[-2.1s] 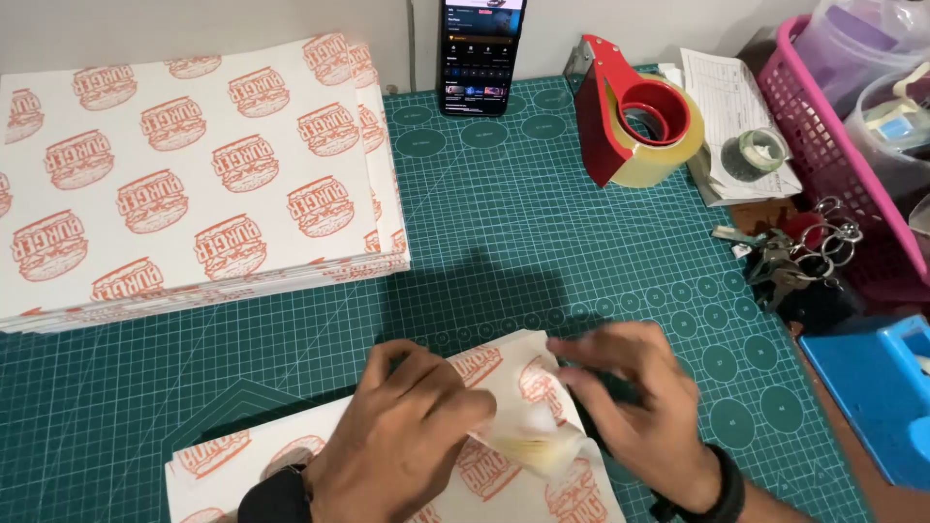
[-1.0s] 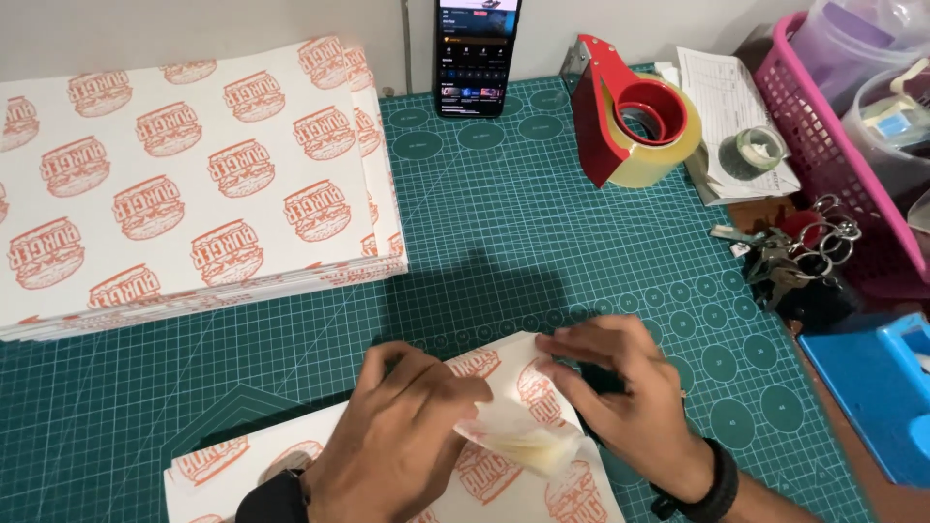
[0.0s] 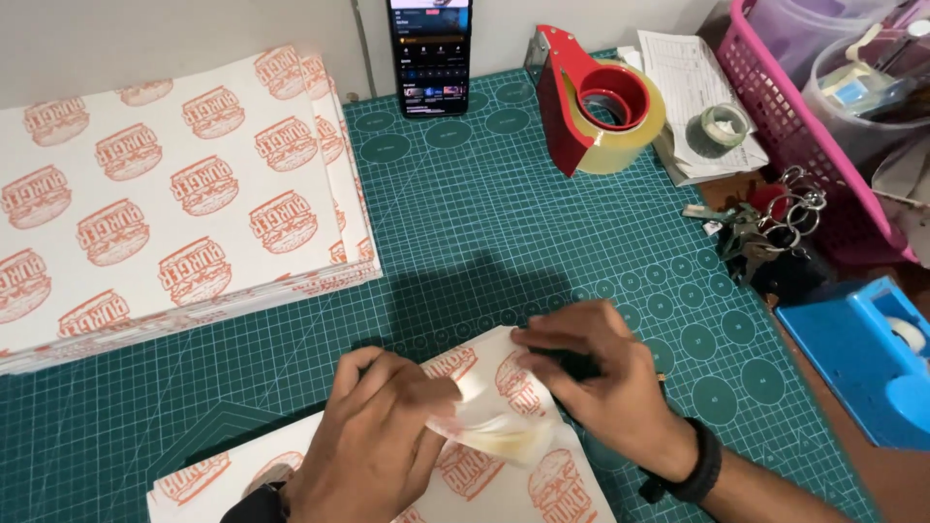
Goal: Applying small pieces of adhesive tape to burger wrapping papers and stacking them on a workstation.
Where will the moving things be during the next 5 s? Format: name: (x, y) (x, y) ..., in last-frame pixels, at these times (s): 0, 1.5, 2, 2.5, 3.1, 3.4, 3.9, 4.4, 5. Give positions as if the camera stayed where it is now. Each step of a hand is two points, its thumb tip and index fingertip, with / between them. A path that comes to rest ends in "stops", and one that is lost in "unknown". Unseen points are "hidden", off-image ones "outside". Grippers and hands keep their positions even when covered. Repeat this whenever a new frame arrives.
left hand: (441, 401)/(452, 397) (434, 402)/(452, 419) (432, 405)/(454, 422) (428, 403)/(455, 418) (428, 407)/(455, 419) (444, 409)/(462, 420) (443, 407)/(458, 420) (437, 414)/(460, 397) (439, 406)/(462, 394)
right hand: (523, 364)/(525, 333) (546, 363)/(554, 343) (545, 369)/(551, 352) (557, 371)/(570, 353) (539, 367)/(554, 350) (524, 373)/(540, 346) (526, 365)/(541, 339) stops

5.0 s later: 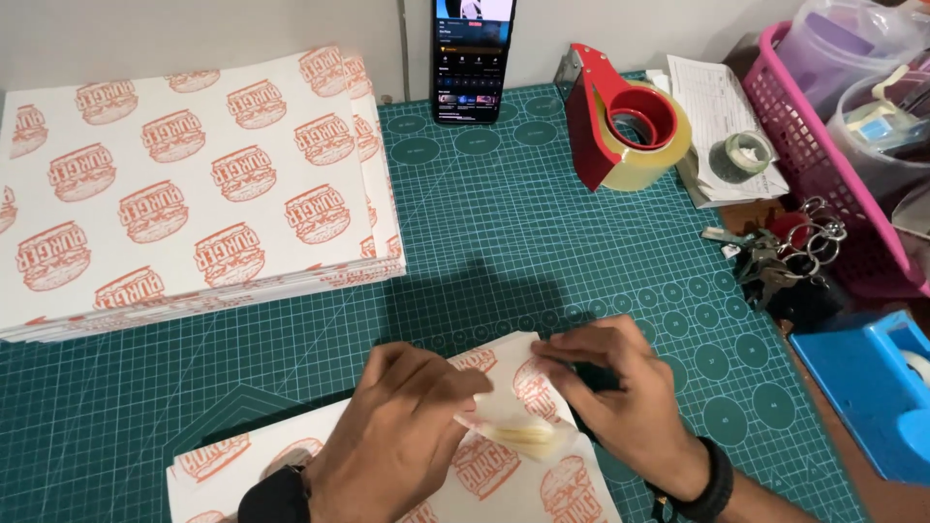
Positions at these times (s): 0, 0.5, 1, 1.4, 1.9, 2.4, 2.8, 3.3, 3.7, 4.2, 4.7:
batch of burger-print wrapping papers: (465, 477) (465, 474) (464, 477) (464, 476) (463, 478) (460, 484) (443, 501) (215, 516) (18, 518) outside outside
left hand: (458, 405)/(482, 394) (459, 414)/(479, 398) (467, 399)/(479, 413) (456, 403)/(477, 416) (454, 404)/(477, 423) (465, 410)/(479, 407) (465, 419)/(484, 413) (22, 462)/(29, 451) outside outside outside
right hand: (543, 371)/(561, 341) (545, 369)/(560, 342) (559, 371)/(576, 353) (550, 386)/(570, 368) (540, 371)/(557, 351) (550, 443)/(564, 386) (568, 441)/(631, 400) (649, 352)/(685, 308) (642, 314)/(649, 270) (651, 247)/(623, 276) (638, 328)/(632, 268)

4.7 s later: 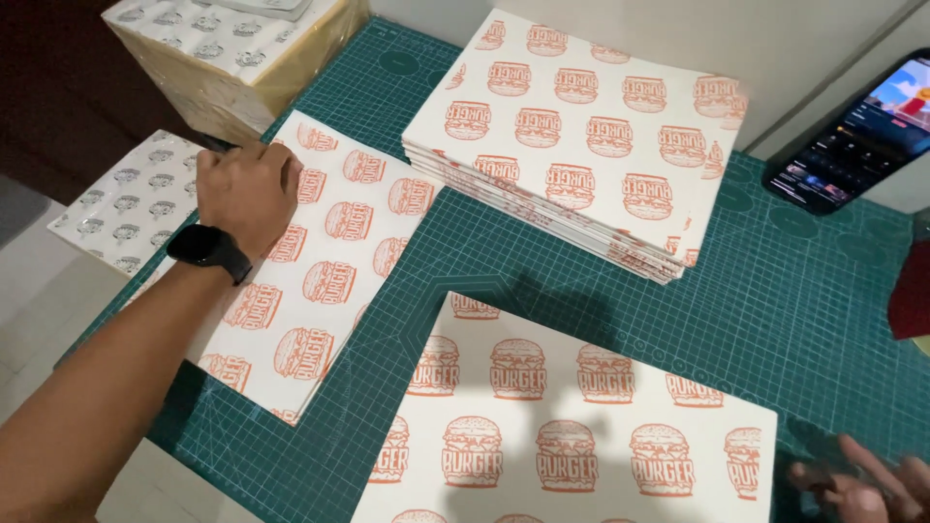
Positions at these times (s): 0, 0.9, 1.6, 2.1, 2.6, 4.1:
batch of burger-print wrapping papers: (291, 269) (379, 235) stops
batch of burger-print wrapping papers: (559, 443) (549, 475) (567, 484) (568, 488) (563, 482) (554, 477)
left hand: (292, 162)/(281, 169) (748, 406)/(756, 410) (707, 424)/(715, 393) (696, 410)/(694, 408) (681, 429)/(703, 423) (693, 409)/(704, 433)
right hand: (851, 497)/(888, 439) (768, 463)/(802, 452) (751, 468)/(780, 461) (758, 459)/(798, 444) (766, 458)/(815, 439) (761, 453)/(811, 440)

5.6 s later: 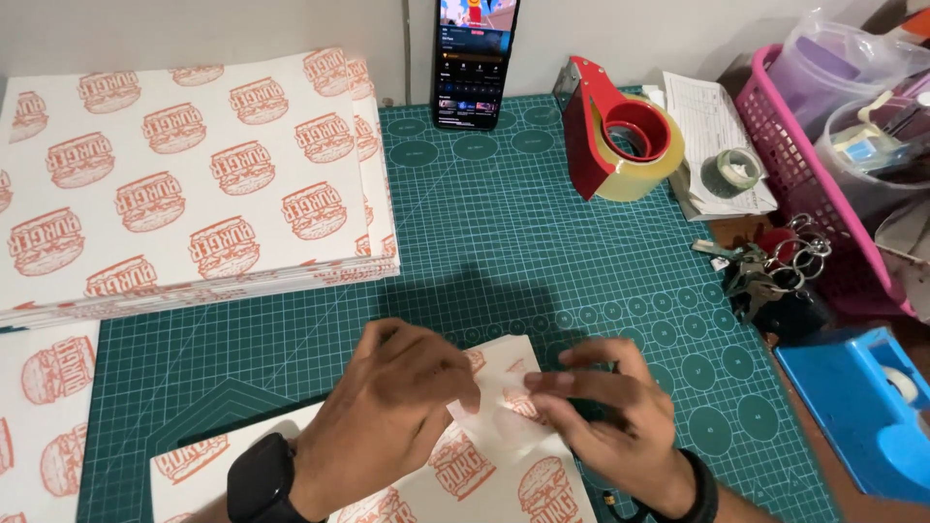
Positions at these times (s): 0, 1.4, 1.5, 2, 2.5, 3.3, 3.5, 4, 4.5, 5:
right hand: (541, 398)/(560, 377) (528, 378)/(548, 351) (528, 390)/(548, 367) (528, 382)/(545, 358) (528, 383)/(548, 354) (548, 385)/(563, 361) (527, 388)/(547, 360) (534, 386)/(548, 362) (532, 382)/(543, 359) (530, 378)/(544, 355)

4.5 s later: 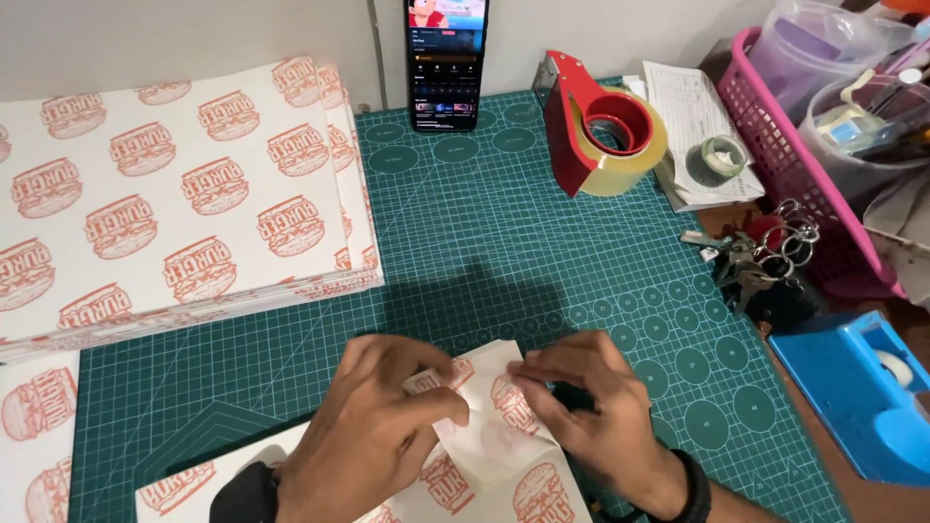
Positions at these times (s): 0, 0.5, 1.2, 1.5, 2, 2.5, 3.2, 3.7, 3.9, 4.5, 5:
left hand: (432, 409)/(459, 424) (431, 404)/(456, 423) (434, 407)/(457, 422) (441, 406)/(458, 404) (444, 407)/(459, 404) (429, 403)/(448, 417) (425, 409)/(455, 426) stops
right hand: (522, 389)/(531, 366) (519, 385)/(532, 361) (522, 402)/(542, 381) (520, 388)/(537, 353) (527, 388)/(541, 351) (532, 384)/(545, 354) (519, 389)/(538, 356) (521, 386)/(537, 352) (522, 394)/(538, 370) (524, 403)/(543, 383) (520, 400)/(537, 378)

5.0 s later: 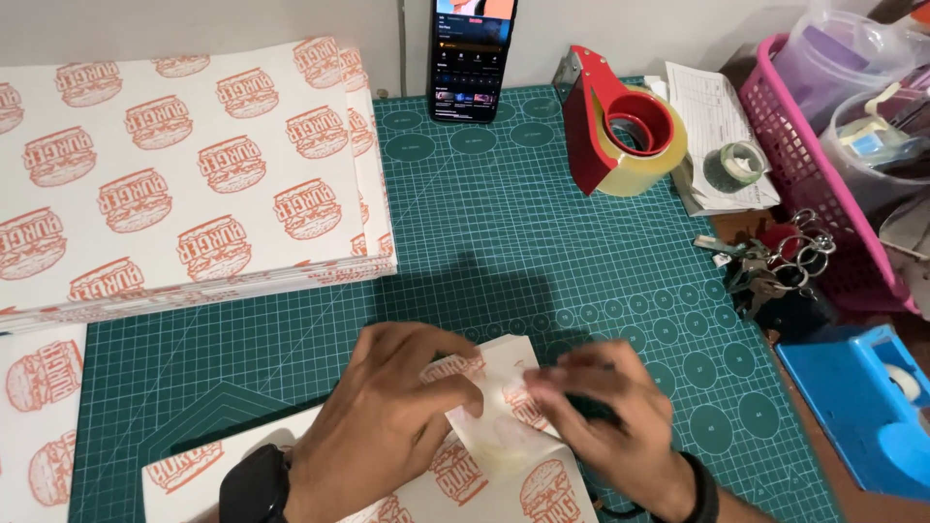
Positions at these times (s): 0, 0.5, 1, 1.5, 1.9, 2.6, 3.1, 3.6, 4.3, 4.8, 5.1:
right hand: (533, 395)/(553, 374) (532, 389)/(552, 364) (532, 379)/(551, 353) (529, 378)/(546, 354) (551, 384)/(570, 368) (534, 381)/(551, 354) (530, 379)/(541, 353) (529, 378)/(535, 355) (532, 394)/(546, 371) (526, 389)/(541, 363) (543, 379)/(560, 357)

